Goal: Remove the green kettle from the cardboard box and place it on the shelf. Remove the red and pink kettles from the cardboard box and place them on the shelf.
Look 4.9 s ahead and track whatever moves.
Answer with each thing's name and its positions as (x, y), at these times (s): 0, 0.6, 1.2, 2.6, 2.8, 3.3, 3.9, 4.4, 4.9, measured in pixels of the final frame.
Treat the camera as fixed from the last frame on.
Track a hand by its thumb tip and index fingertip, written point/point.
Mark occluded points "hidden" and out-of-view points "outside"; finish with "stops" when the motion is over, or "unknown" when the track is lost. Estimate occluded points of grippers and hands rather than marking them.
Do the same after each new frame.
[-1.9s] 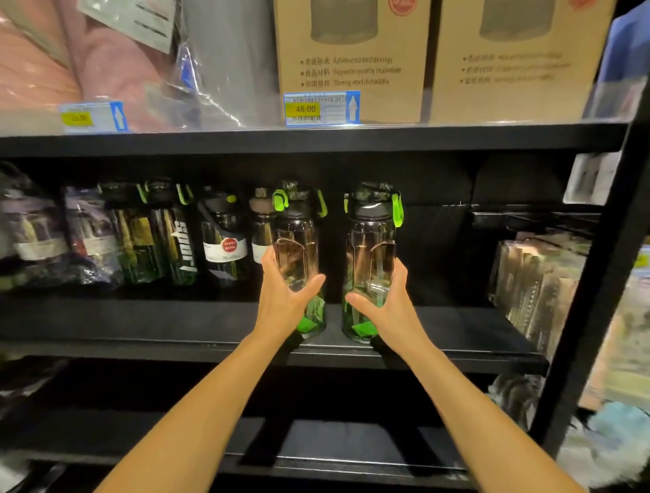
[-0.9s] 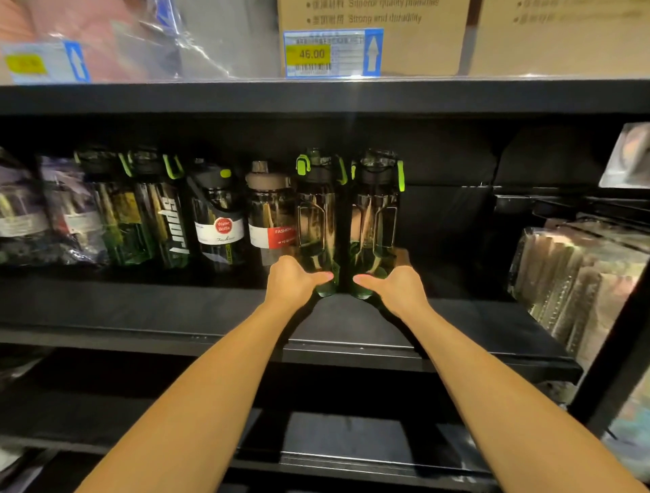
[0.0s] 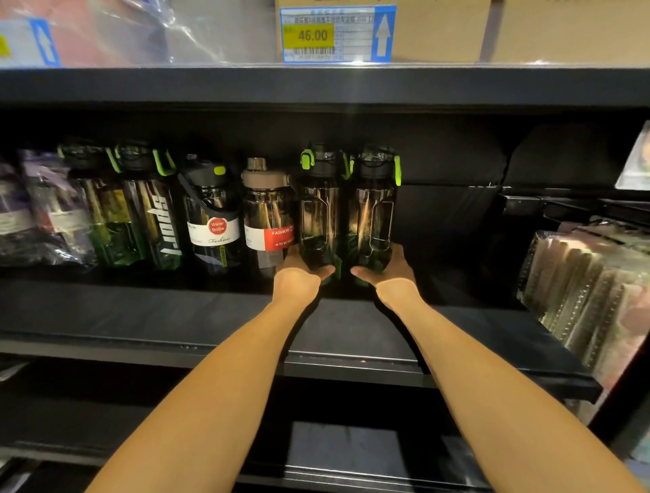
dark clear sports bottle with green clips: (372, 215) (375, 164) stops
left hand: (332, 266)/(304, 249) (308, 287)/(290, 285) (332, 466)/(321, 414) outside outside outside outside outside outside
right hand: (351, 270)/(383, 248) (371, 289)/(400, 267) (399, 475)/(442, 426) outside outside outside outside outside outside

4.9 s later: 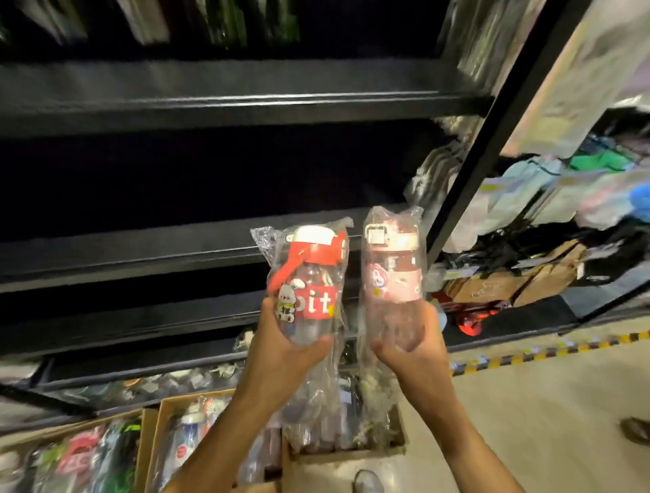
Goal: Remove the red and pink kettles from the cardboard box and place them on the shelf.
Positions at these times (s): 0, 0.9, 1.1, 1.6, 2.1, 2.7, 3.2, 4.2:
bagged red rabbit bottle: (310, 303) outside outside outside outside outside outside outside
bagged bottle with pink lid and band: (392, 288) outside outside outside outside outside outside outside
left hand: (336, 343)/(296, 292) (258, 19)/outside outside outside outside (347, 26)/outside (340, 26)/outside (344, 31)/outside
right hand: (368, 342)/(398, 299) (353, 73)/outside (380, 11)/outside (379, 16)/outside (373, 39)/outside (374, 36)/outside outside outside

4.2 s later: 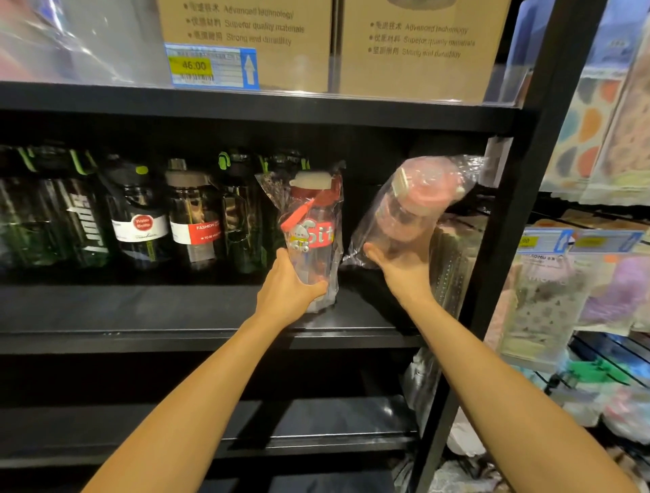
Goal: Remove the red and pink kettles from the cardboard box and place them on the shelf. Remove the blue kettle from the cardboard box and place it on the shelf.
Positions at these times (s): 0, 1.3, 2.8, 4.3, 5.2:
bagged red rabbit bottle: (312, 240) (338, 220) (339, 192) stops
bagged bottle with pink lid and band: (408, 215) (389, 231) (385, 223) hidden hidden
left hand: (326, 283)/(297, 260) (340, 262)/(325, 276) (330, 261)/(321, 264) outside outside
right hand: (366, 249)/(386, 237) (369, 267)/(392, 249) (357, 266)/(396, 249) outside outside

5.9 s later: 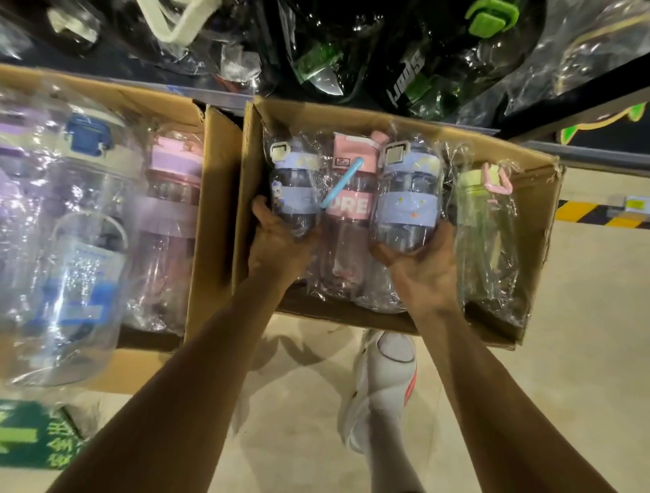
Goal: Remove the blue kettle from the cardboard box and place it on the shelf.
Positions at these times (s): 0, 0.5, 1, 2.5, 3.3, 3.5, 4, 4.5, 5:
bagged blue bottle with cartoon sticker: (296, 206) (290, 225) hidden hidden hidden hidden hidden hidden hidden
bagged bottle with blue lid and band: (405, 219) (445, 225) hidden hidden hidden hidden hidden hidden hidden
left hand: (331, 220)/(271, 202) (323, 250)/(302, 239) unknown
right hand: (368, 243)/(420, 222) (391, 259)/(455, 223) unknown

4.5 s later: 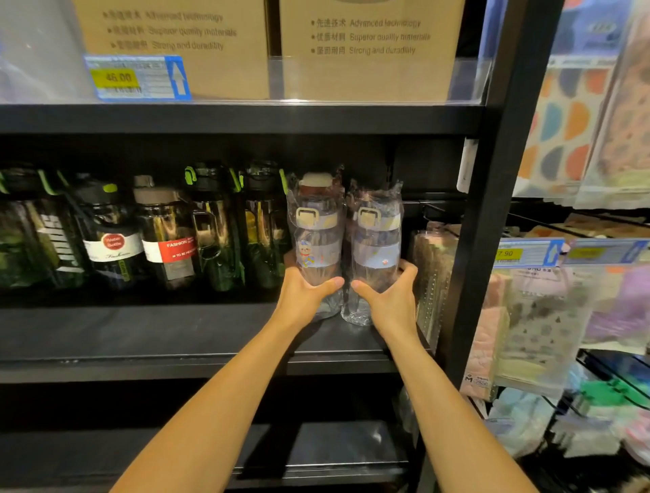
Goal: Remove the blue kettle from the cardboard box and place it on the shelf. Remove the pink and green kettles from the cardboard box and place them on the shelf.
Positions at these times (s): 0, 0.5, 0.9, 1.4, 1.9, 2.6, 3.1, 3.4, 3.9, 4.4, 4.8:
left hand: (340, 282)/(327, 270) (325, 295)/(300, 278) (327, 292)/(299, 279) (285, 331)/(269, 307) outside/(198, 459) outside outside outside outside outside outside
right hand: (354, 281)/(395, 261) (361, 291)/(392, 263) (357, 292)/(395, 262) (358, 332)/(398, 298) outside/(283, 459) outside outside outside outside outside outside

